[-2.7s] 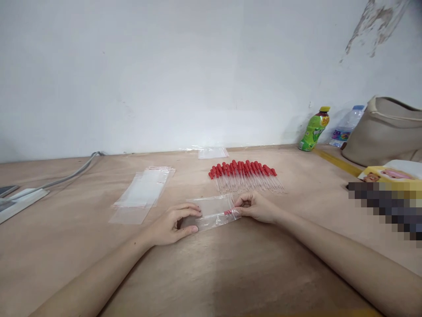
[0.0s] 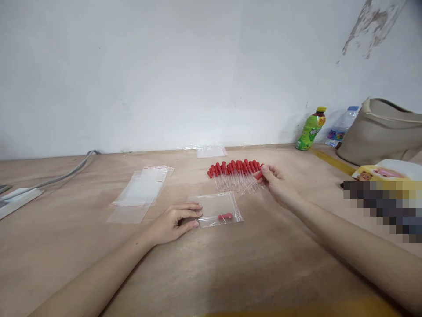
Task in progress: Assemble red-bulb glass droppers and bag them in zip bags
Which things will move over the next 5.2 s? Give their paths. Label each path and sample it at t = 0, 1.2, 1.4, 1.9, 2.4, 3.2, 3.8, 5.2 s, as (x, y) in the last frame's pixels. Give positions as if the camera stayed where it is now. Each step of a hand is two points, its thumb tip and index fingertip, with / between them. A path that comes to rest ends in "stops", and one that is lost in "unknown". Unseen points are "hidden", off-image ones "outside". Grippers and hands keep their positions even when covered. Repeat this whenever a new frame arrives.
red-bulb glass dropper: (251, 184) (225, 209) (218, 212) (215, 217) stops
red-bulb glass dropper: hidden hidden hidden hidden (235, 167) (231, 204) (217, 210) (215, 213)
left hand: (195, 224)/(204, 215) (198, 225)/(207, 209) (199, 225)/(209, 209) (198, 225)/(208, 211) (199, 226)/(208, 212) (198, 225)/(208, 207) (199, 225)/(209, 209) (198, 225)/(209, 211)
right hand: (261, 165)/(261, 171) (237, 207)/(237, 206) (235, 208)/(233, 207) (238, 171)/(241, 176) (233, 165)/(236, 169) (245, 200)/(240, 197) (234, 205)/(234, 206) (254, 178)/(260, 170)

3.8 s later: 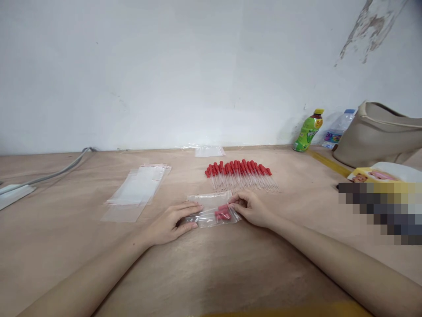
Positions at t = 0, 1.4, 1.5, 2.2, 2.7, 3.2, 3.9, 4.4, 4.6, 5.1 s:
red-bulb glass dropper: hidden (250, 188) (248, 188) (235, 200) (223, 205) (212, 209) (210, 205) stops
red-bulb glass dropper: hidden hidden hidden hidden hidden hidden (240, 170) (251, 187) (248, 189) (240, 192)
right hand: (231, 204)/(230, 206) (252, 179)/(258, 170) (250, 183)/(255, 176) (247, 196)/(244, 194) (235, 203)/(235, 202) (231, 202)/(230, 206) (236, 169)/(240, 170) (248, 183)/(259, 167) (247, 185)/(256, 171) (245, 187)/(246, 184)

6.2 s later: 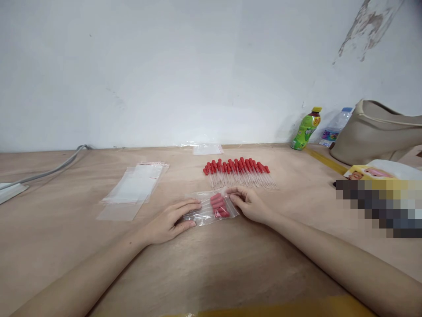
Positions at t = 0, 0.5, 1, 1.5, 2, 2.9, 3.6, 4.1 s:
clear zip bag: (211, 207) (202, 211) (190, 198) (178, 179) stops
clear zip bag: hidden hidden hidden (131, 189) (156, 198) (212, 220) (208, 214) (209, 212)
red-bulb glass dropper: (209, 204) (182, 178) stops
left hand: (193, 223)/(204, 208) (180, 209)/(191, 203) (195, 214)/(203, 201) (165, 180)/(165, 174) unknown
right hand: (230, 196)/(225, 194) (230, 234)/(217, 217) (226, 239)/(213, 220) (226, 229)/(216, 215) (227, 228)/(216, 215) (239, 247)/(222, 234) (236, 222)/(225, 214) (244, 246)/(222, 225)

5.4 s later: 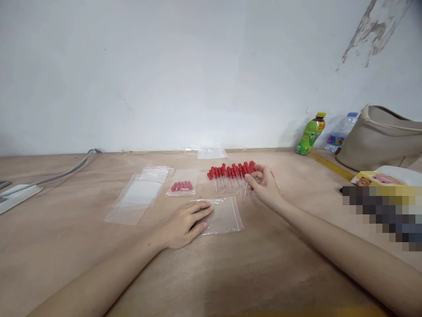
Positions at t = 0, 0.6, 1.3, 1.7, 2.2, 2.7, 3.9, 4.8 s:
red-bulb glass dropper: (249, 180) (258, 193) (226, 217) (221, 217) (222, 217) (222, 221) stops
red-bulb glass dropper: hidden hidden hidden hidden hidden hidden (239, 167) (233, 215)
right hand: (244, 174)/(250, 166) (255, 187)/(264, 176) (239, 219)/(237, 213) (234, 210)/(236, 214) (240, 217)/(240, 210) (243, 216)/(239, 218) (242, 155)/(242, 157) (246, 212)/(246, 211)

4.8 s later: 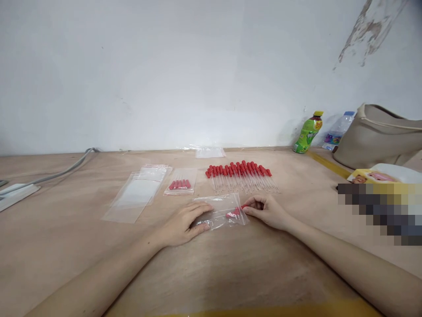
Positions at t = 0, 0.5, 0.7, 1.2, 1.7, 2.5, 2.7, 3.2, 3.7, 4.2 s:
red-bulb glass dropper: (231, 212) (222, 216) (219, 215) stops
red-bulb glass dropper: hidden hidden hidden hidden (234, 171) (248, 195) (235, 201) (234, 205) (220, 209) (218, 212)
right hand: (244, 209)/(244, 209) (238, 218)/(234, 216) (237, 214)/(235, 211) (244, 182)/(242, 182) (230, 164)/(233, 165) (258, 182)/(260, 182) (249, 195)/(250, 192) (247, 204)/(247, 202) (237, 206)/(237, 205) (246, 174)/(245, 174)

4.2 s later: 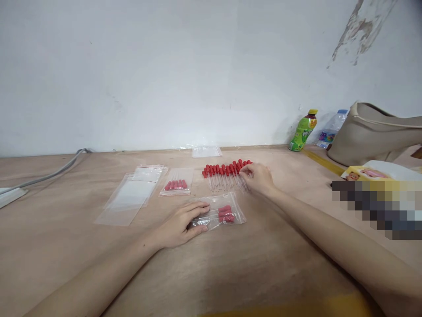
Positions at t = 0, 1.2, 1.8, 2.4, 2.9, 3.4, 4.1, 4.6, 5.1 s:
red-bulb glass dropper: hidden (243, 194) (215, 208) stops
red-bulb glass dropper: hidden hidden hidden hidden (236, 170) (252, 189) (236, 198) (224, 203) (215, 205)
right hand: (242, 173)/(241, 174) (256, 183)/(258, 184) (231, 200)/(230, 201) (241, 174)/(240, 176) (232, 159)/(234, 162) (263, 173)/(265, 176) (250, 190)/(251, 191) (236, 198)/(236, 197) (234, 200)/(230, 201)

